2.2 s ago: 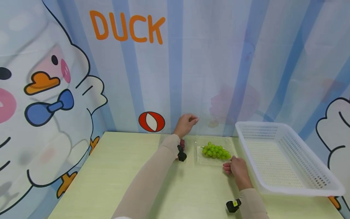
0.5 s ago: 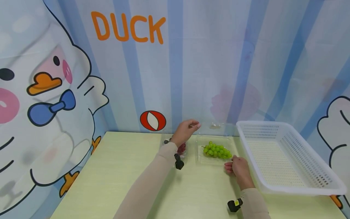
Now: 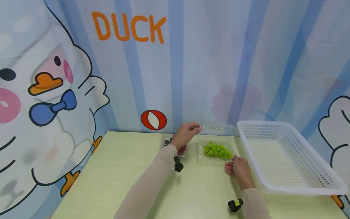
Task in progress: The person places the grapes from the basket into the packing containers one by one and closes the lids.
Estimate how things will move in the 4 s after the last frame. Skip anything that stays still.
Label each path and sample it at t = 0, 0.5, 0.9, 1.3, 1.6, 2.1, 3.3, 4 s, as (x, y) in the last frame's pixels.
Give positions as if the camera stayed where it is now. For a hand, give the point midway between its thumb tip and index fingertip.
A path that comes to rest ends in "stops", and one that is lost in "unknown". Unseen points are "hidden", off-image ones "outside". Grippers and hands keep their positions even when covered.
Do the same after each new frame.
left hand: (199, 126) (200, 128) (201, 130) (200, 133) (200, 136) (200, 140) (199, 146) (199, 147)

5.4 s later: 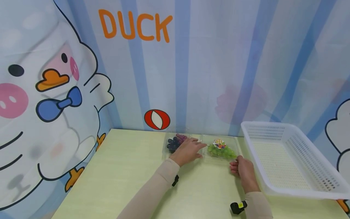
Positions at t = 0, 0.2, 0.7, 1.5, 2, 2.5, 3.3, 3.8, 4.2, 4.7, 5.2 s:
right hand: (230, 155) (230, 155) (231, 155) (231, 155) (231, 155) (231, 155) (230, 155) (230, 156) (223, 156) (216, 154) (211, 154)

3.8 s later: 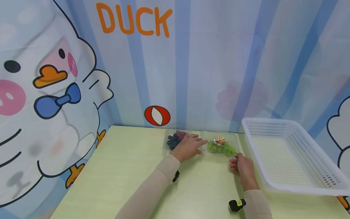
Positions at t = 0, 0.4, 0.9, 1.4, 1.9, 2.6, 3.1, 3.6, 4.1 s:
right hand: (230, 153) (223, 152) (216, 151) (211, 150) (206, 150) (201, 148) stops

